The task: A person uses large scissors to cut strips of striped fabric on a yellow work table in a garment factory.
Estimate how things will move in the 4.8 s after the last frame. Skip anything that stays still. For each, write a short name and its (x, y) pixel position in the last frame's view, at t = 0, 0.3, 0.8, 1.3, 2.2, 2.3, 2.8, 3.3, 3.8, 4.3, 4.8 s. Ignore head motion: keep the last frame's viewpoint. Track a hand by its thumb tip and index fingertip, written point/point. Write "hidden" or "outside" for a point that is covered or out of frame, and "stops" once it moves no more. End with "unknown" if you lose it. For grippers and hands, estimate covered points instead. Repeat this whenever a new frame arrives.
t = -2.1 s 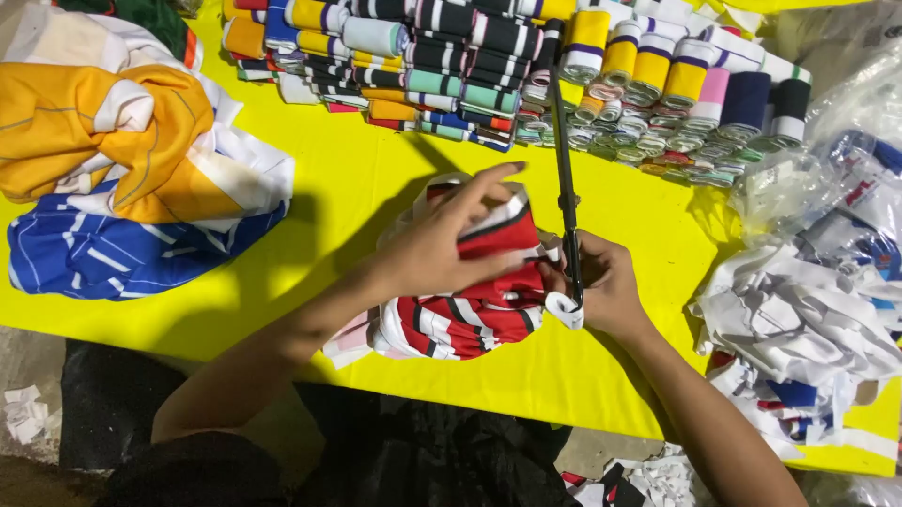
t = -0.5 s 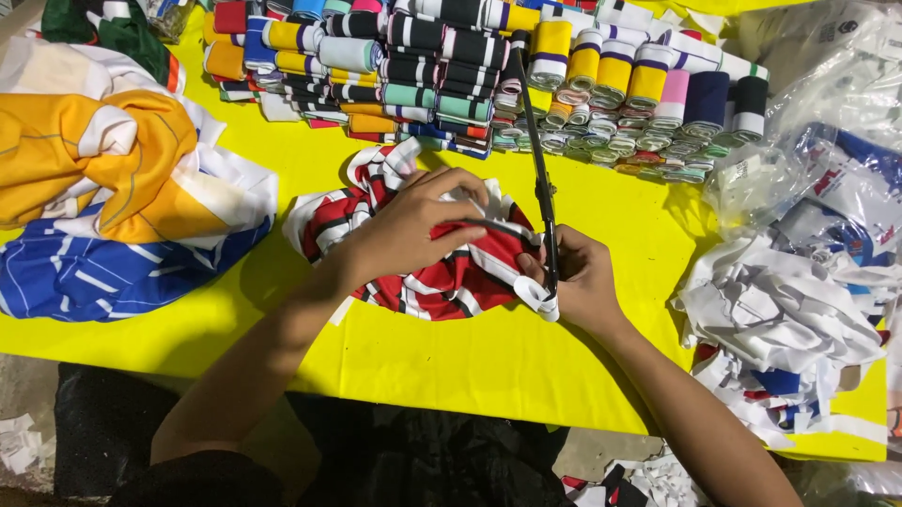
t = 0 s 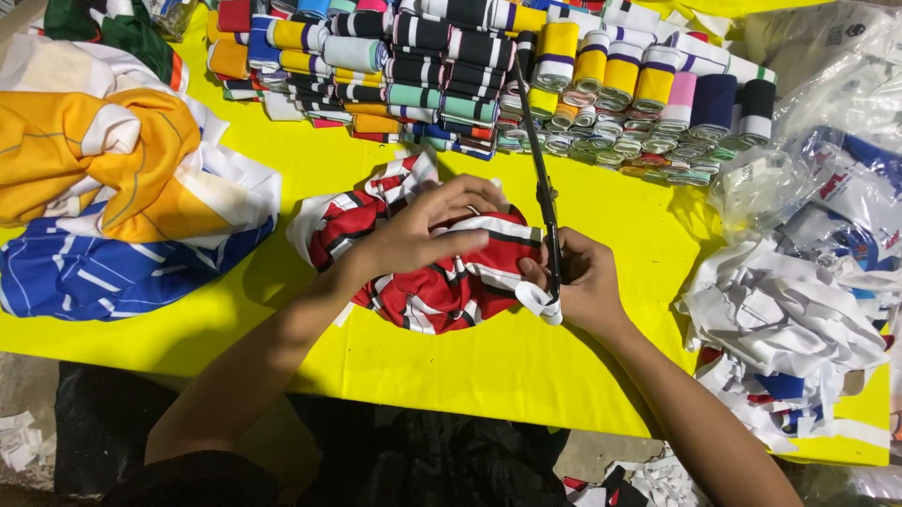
large black scissors with white cloth-wrapped handle: (545, 193) (548, 194) (549, 193) (541, 197) (573, 178) (571, 174) (552, 192) (544, 194) (548, 194) (565, 252) (557, 281)
left hand: (483, 241)/(500, 200) (492, 252)/(468, 267) (485, 232)/(510, 221) (475, 214)/(496, 194) (474, 208)/(495, 173) (471, 216)/(498, 183) (483, 257)/(509, 237) (480, 234)/(505, 229) (477, 232)/(495, 189) (432, 238)/(456, 162) (436, 271)/(484, 207)
right hand: (521, 265)/(534, 259) (523, 263)/(536, 258) (523, 262)/(536, 258) (521, 267)/(533, 263) (535, 244)/(548, 247) (527, 244)/(543, 249) (520, 266)/(537, 254) (519, 272)/(533, 256) (526, 270)/(543, 263) (599, 319)/(613, 310) (604, 338)/(605, 326)

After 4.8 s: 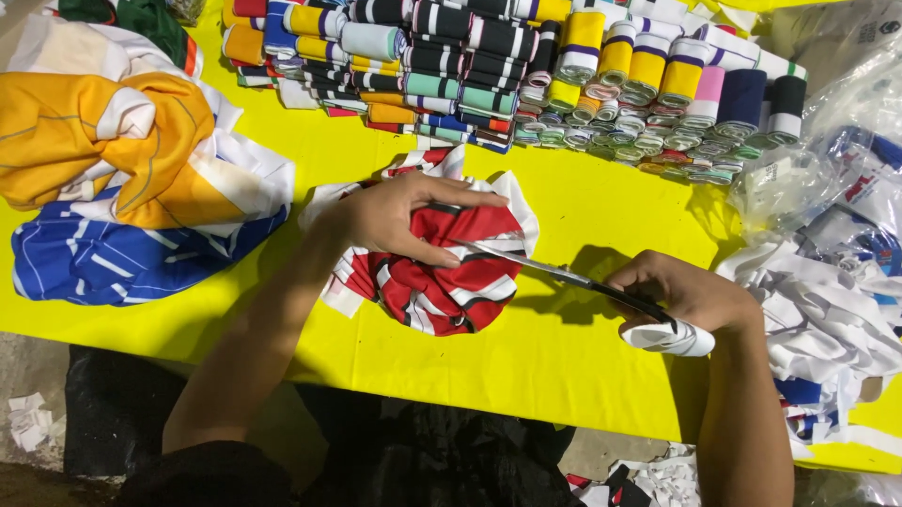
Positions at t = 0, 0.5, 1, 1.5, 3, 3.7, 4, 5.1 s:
large black scissors with white cloth-wrapped handle: (572, 279) (558, 284) (552, 284) (551, 285) (545, 223) (605, 99) (536, 151) (552, 190)
red, white and black striped fabric: (426, 251) (424, 251) (424, 252) (423, 253) (420, 234) (489, 291) (469, 293) (460, 261)
left hand: (454, 266)/(504, 203) (466, 277)/(520, 228) (464, 282)/(525, 237) (457, 290)/(527, 235) (429, 194)/(390, 109) (500, 363)/(498, 358) (480, 261)/(456, 284) (391, 172)/(405, 164)
right hand: (620, 338)/(620, 326) (616, 334)/(620, 333) (610, 333)/(616, 334) (608, 332)/(619, 335) (535, 315)/(555, 304) (572, 200)/(598, 200) (518, 231)/(546, 225) (557, 270)/(573, 247)

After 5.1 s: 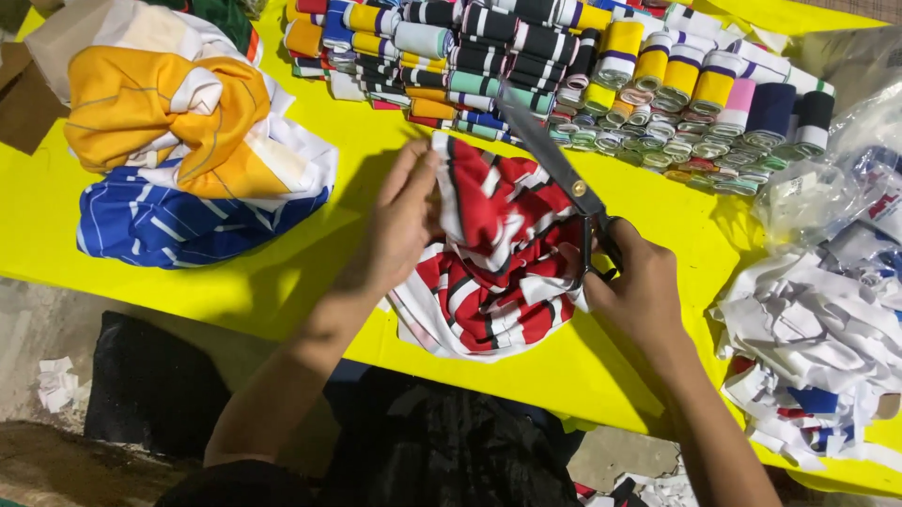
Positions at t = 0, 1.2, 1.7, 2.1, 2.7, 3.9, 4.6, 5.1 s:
large black scissors with white cloth-wrapped handle: (578, 190) (531, 193) (594, 179) (604, 187) (619, 178) (642, 174) (631, 172) (654, 174)
left hand: (429, 162)/(442, 156) (490, 208)/(478, 186) (475, 215)/(454, 187) (484, 224)/(443, 146) (507, 249)/(446, 145) (513, 245)/(478, 156) (518, 242)/(516, 197) (522, 259)/(521, 212)
right hand: (578, 266)/(595, 245) (503, 271)/(529, 271) (562, 254)/(583, 252) (554, 267)/(587, 267) (544, 244)/(574, 255) (555, 228)/(575, 236) (551, 229)/(570, 236) (562, 218)/(578, 226)

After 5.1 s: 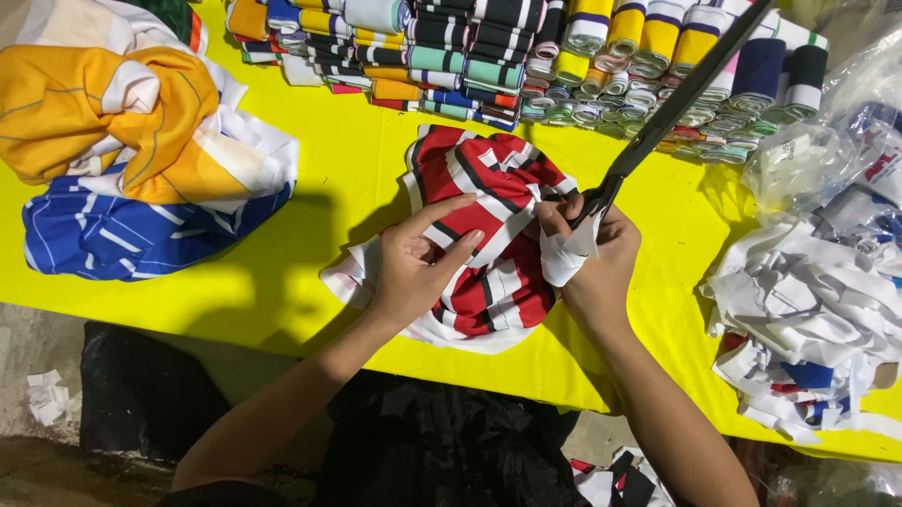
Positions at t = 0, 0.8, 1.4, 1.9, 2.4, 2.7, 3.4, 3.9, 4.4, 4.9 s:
large black scissors with white cloth-wrapped handle: (633, 152) (641, 151) (623, 145) (610, 137) (608, 110) (589, 139) (582, 142) (590, 150) (612, 148) (600, 145)
left hand: (495, 252)/(491, 202) (483, 271)/(467, 200) (475, 252)/(454, 178) (460, 264)/(413, 193) (498, 207)/(502, 200) (518, 169)/(523, 191) (496, 169)/(482, 140) (495, 196)/(521, 160) (491, 220)/(522, 145) (472, 199)/(501, 124)
right hand: (537, 204)/(556, 212) (548, 199)/(564, 208) (542, 202)/(550, 213) (535, 207)/(552, 223) (535, 199)/(550, 198) (519, 235)/(541, 228) (498, 232)/(524, 223) (503, 232)/(533, 227) (516, 231)/(546, 218) (518, 228)/(551, 208)

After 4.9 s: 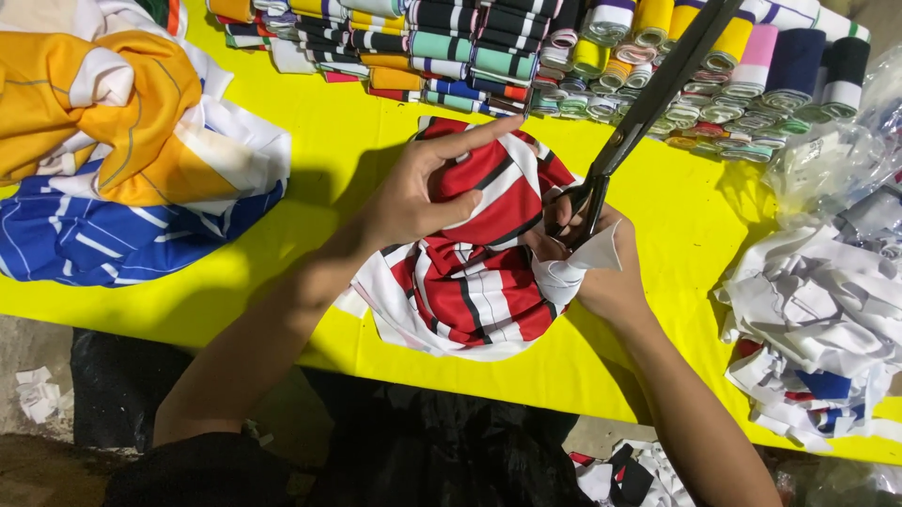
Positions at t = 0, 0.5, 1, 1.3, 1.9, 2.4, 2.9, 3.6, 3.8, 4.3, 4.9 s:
large black scissors with white cloth-wrapped handle: (619, 142) (625, 141) (635, 144) (643, 144) (651, 141) (633, 141) (582, 212) (558, 236) (561, 236) (564, 235) (581, 242)
red, white and black striped fabric: (469, 242) (469, 242) (470, 242) (472, 241) (475, 242) (476, 242) (468, 247) (470, 247) (471, 246) (475, 244) (493, 245)
left hand: (480, 201)/(514, 120) (513, 218)/(530, 147) (508, 192)/(512, 151) (508, 198)/(509, 180) (496, 200)/(520, 228) (507, 211)/(530, 217) (474, 168)/(481, 136) (473, 182)/(481, 146) (476, 180)/(482, 143) (480, 178)/(485, 133) (511, 177)/(518, 125)
right hand: (527, 231)/(563, 209) (536, 238)/(559, 216) (541, 228)/(568, 212) (545, 221)/(570, 207) (553, 209)/(578, 198) (536, 220)/(562, 208) (600, 293)/(602, 262) (600, 307)/(605, 264) (602, 300)/(608, 267) (595, 296)/(603, 286) (605, 288)/(613, 277)

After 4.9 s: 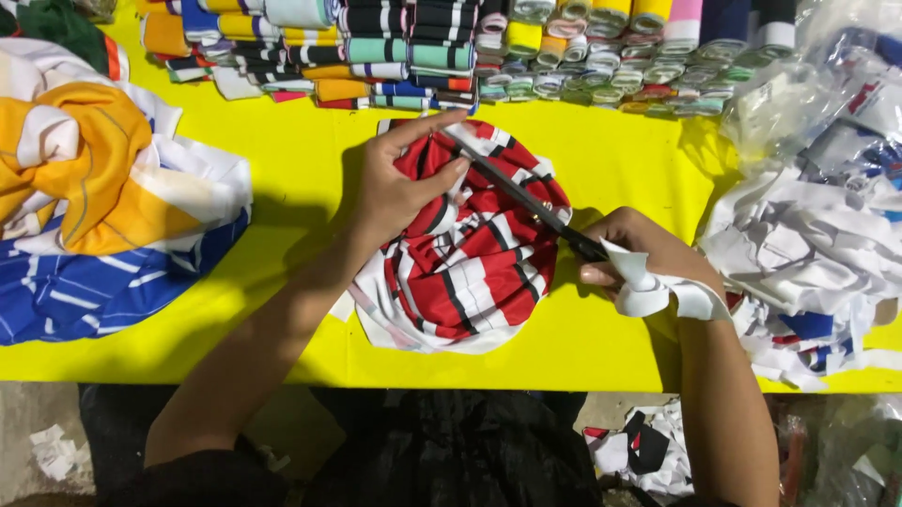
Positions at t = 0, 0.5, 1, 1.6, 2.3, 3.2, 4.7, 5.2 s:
left hand: (465, 167)/(461, 114) (458, 172)/(456, 122) (453, 179)/(451, 128) (451, 172)/(446, 121) (452, 174)/(446, 122) (455, 176)/(449, 121) (455, 180)/(447, 136) (458, 175)/(446, 125)
right hand: (579, 261)/(586, 249) (572, 279)/(588, 282) (570, 279)/(593, 289) (569, 276)/(593, 289) (565, 275)/(593, 289) (564, 277)/(586, 290) (596, 290)/(589, 256) (591, 289)/(585, 254)

